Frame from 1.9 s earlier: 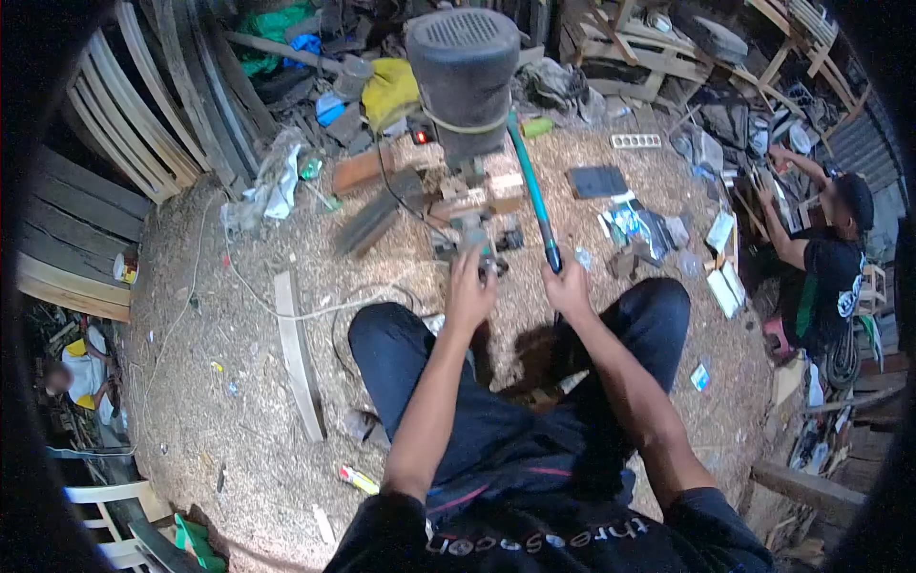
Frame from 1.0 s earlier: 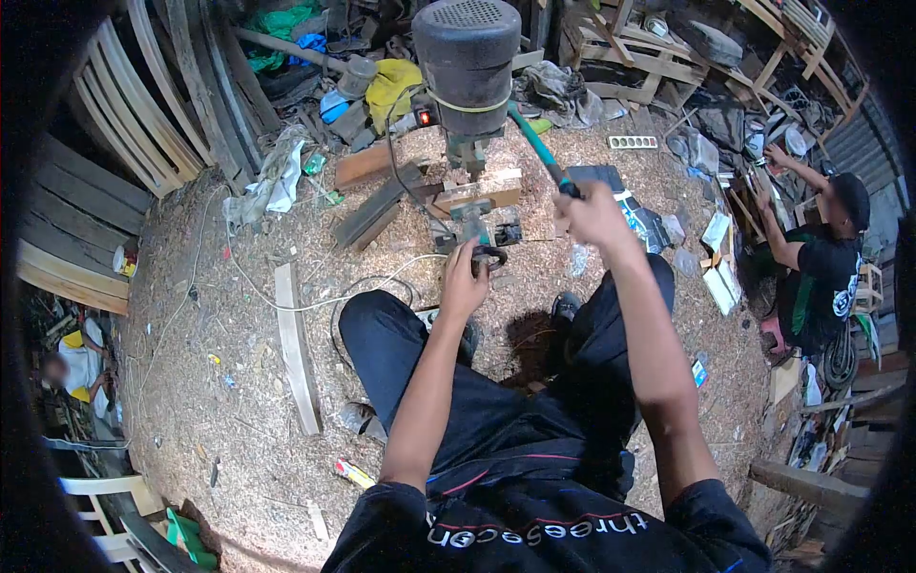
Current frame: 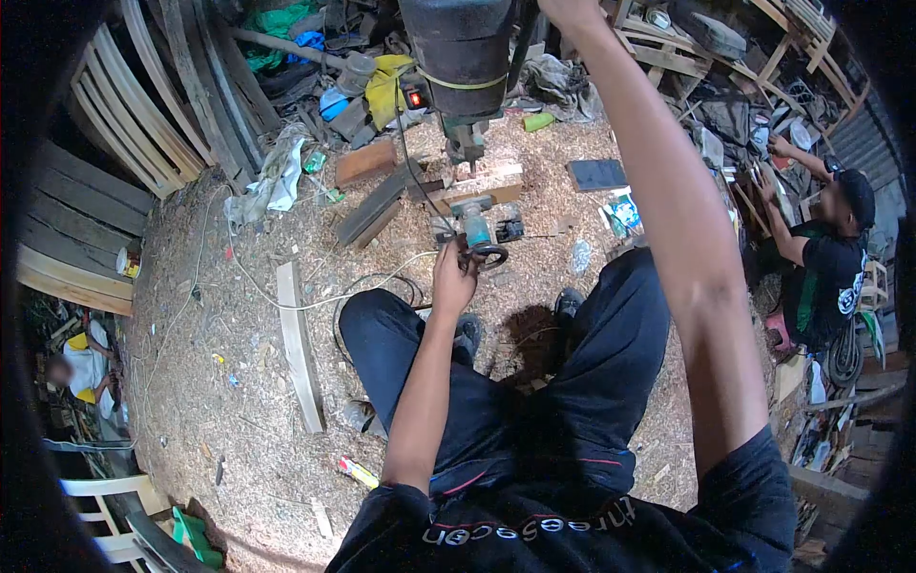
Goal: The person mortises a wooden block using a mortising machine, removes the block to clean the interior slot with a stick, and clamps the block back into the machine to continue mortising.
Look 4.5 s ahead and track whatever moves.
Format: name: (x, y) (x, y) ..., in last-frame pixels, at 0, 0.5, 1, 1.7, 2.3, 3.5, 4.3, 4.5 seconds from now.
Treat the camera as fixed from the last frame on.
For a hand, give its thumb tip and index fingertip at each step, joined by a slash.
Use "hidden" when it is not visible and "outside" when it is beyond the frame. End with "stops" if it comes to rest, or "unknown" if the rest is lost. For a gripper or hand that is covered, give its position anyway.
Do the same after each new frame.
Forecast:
left hand: (473, 257)/(463, 236) (463, 258)/(454, 243) (463, 282)/(452, 274) (436, 207)/(426, 196) (413, 105)/(400, 103) (466, 231)/(471, 252) (462, 233)/(467, 247) (478, 225)/(475, 244)
right hand: outside (528, 164)/(539, 163) (500, 265)/(504, 249) (492, 210)/(503, 189) (472, 102)/(496, 96) (491, 236)/(490, 245) (503, 236)/(496, 250) (502, 238)/(491, 252)

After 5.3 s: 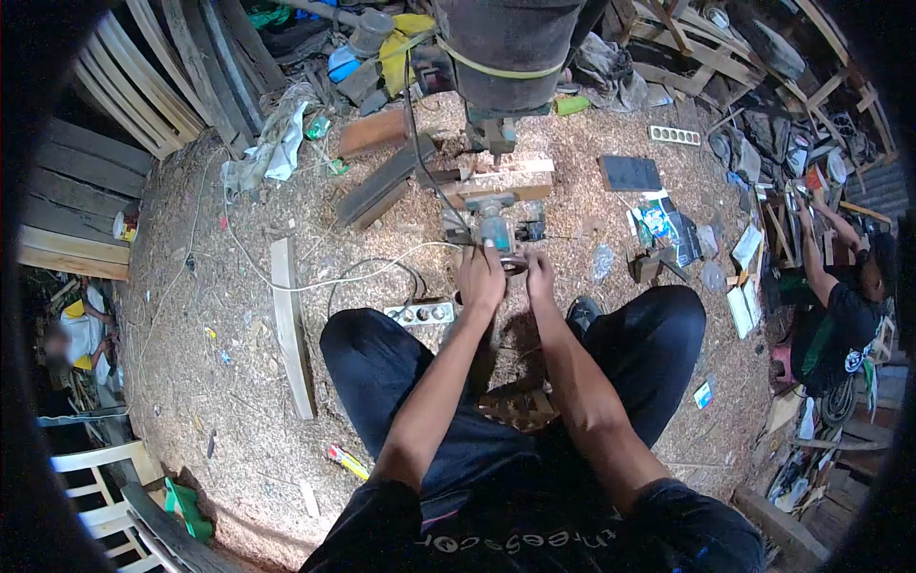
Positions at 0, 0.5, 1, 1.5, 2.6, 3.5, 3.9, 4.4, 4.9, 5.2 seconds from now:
pale wooden block with slot: (512, 170) (512, 170) (512, 170) (512, 170) (518, 168) (570, 153) (596, 197) (552, 295) (519, 329) (514, 325)
left hand: (485, 243)/(488, 255) (475, 250)/(473, 252) (464, 251)/(470, 248) (469, 249)/(472, 248) (505, 190)/(470, 175) (533, 176)/(517, 168) (552, 196)/(531, 177) (498, 265)/(496, 261) (449, 316)/(442, 295) (437, 310)/(431, 290)
right hand: (530, 248)/(522, 257) (519, 245)/(529, 243) (524, 249)/(533, 250) (529, 253)/(541, 255) (547, 183)/(567, 171) (603, 156)/(613, 151) (641, 180)/(636, 184) (597, 261)/(587, 270) (576, 313)/(588, 279) (569, 308)/(584, 272)

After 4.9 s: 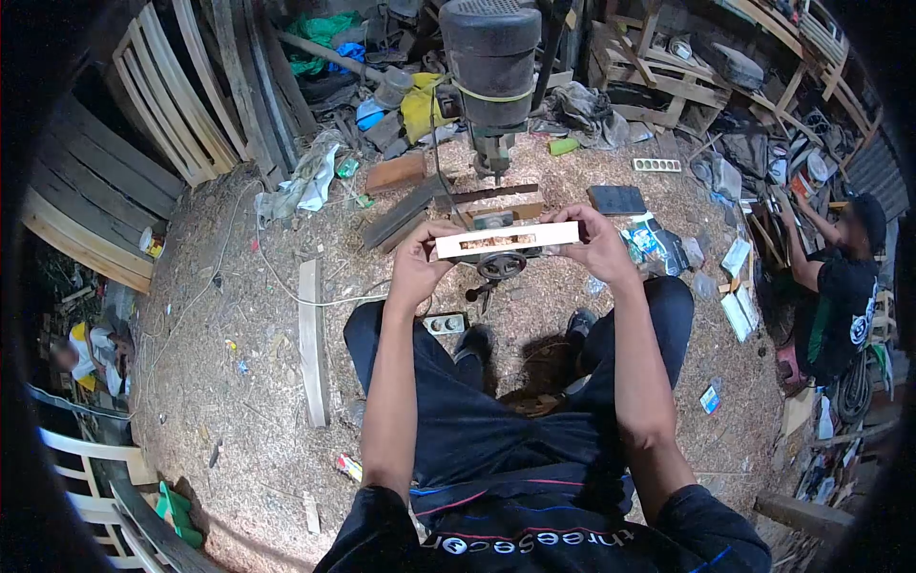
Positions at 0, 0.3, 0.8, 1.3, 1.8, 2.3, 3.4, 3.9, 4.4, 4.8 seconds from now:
pale wooden block with slot: (507, 239) (502, 232) (497, 223) (498, 231) (500, 223) (531, 260) (574, 267) (530, 304) (445, 364) (453, 389)
left hand: (460, 259)/(455, 237) (451, 253)/(447, 229) (465, 251)/(459, 235) (473, 256)/(465, 240) (472, 255)/(458, 240) (501, 244)/(484, 225) (560, 252)/(562, 257) (511, 287)/(514, 284) (413, 356)/(422, 353) (421, 388)/(434, 381)
right hand: (553, 252)/(557, 223) (546, 244)/(552, 214) (493, 260)/(508, 225) (509, 250)/(518, 224) (533, 238)/(537, 225) (555, 270)/(560, 249) (600, 278)/(600, 280) (569, 273)/(565, 280) (520, 346)/(521, 344) (490, 364)/(491, 357)

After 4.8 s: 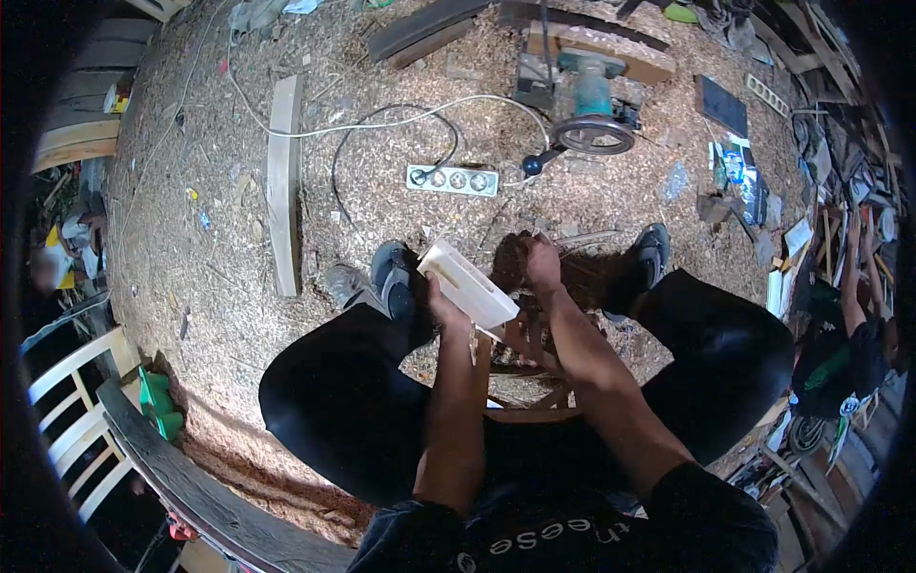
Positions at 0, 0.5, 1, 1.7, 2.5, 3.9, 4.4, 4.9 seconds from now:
pale wooden block with slot: (468, 284) (464, 248) (405, 182) (522, 141) (480, 172) (441, 180) (425, 176) (418, 163)
thin wooden stick: (572, 239) (567, 206) (507, 2) (822, 243) (751, 168) (688, 417) (659, 387) (696, 358)
left hand: (425, 275)/(441, 261) (412, 236)/(434, 219) (322, 169)/(363, 133) (353, 62)/(471, 14) (341, 103)/(450, 76) (333, 116)/(427, 105) (321, 131)/(409, 116) (307, 116)/(391, 91)
right hand: (521, 251)/(524, 241) (516, 207)/(518, 201) outside/(663, 4) (819, 319)/(741, 351) (761, 234)/(744, 160) (603, 390)/(611, 322) (566, 342)/(558, 271) (606, 324)/(563, 233)

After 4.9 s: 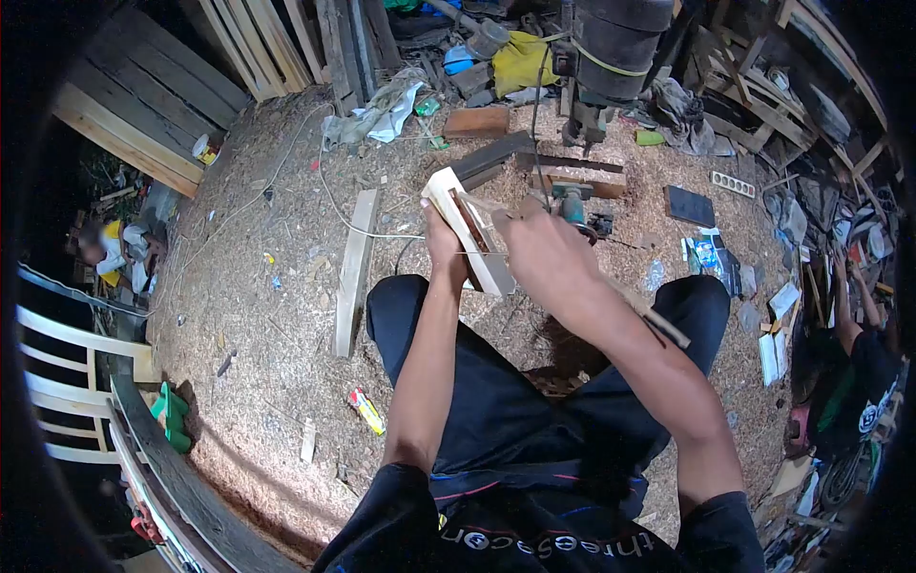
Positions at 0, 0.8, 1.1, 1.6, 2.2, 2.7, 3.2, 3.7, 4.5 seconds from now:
pale wooden block with slot: (468, 231) (493, 238) (499, 242) (483, 219) (507, 215) (519, 216) (522, 208) (527, 212) (529, 226)
thin wooden stick: (575, 268) (528, 241) (552, 252) (594, 267) (615, 232) (622, 238) (632, 238) (640, 240) (640, 243)
left hand: (423, 200)/(459, 197) (489, 224)/(459, 181) (488, 237)/(466, 200) (466, 236)/(467, 215) (473, 241)/(459, 224) (486, 247)/(472, 231) (488, 240)/(468, 222) (491, 244)/(469, 226) (499, 249)/(483, 231)
right hand: (526, 245)/(511, 222) (508, 251)/(523, 251) (525, 254)/(536, 249) (556, 248)/(556, 247) (572, 221)/(581, 225) (577, 229)/(581, 230) (577, 225)/(587, 226) (587, 229)/(591, 229) (586, 229)/(584, 226)

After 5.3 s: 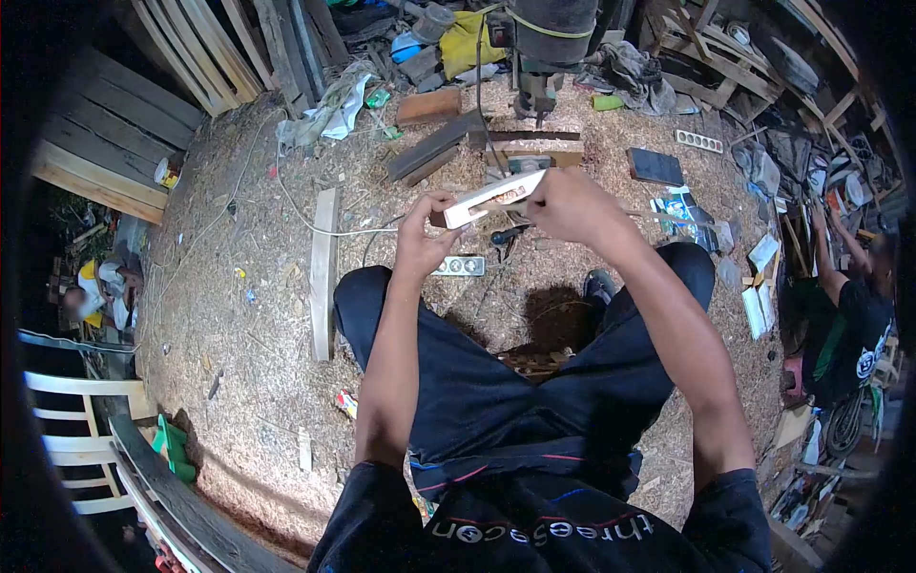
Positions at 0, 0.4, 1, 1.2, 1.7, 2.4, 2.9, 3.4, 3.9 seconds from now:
pale wooden block with slot: (495, 198) (487, 199) (473, 198) (484, 203) (478, 203) (487, 203) (490, 196) (461, 177) (444, 168)
thin wooden stick: (608, 212) (615, 215) (615, 223) (598, 224) (606, 224) (589, 235) (593, 225) (628, 199) (546, 237)
left hand: (466, 227)/(444, 213) (467, 226)/(448, 210) (450, 225)/(438, 209) (460, 231)/(450, 213) (457, 225)/(444, 211) (465, 228)/(452, 213) (469, 226)/(453, 212) (439, 208)/(416, 202) (415, 205)/(431, 195)
right hand: (531, 205)/(537, 207) (556, 196)/(568, 197) (555, 199)/(563, 196) (538, 206)/(545, 202) (550, 203)/(555, 199) (524, 216)/(531, 216) (531, 207)/(533, 207) (578, 192)/(574, 188) (511, 216)/(508, 203)

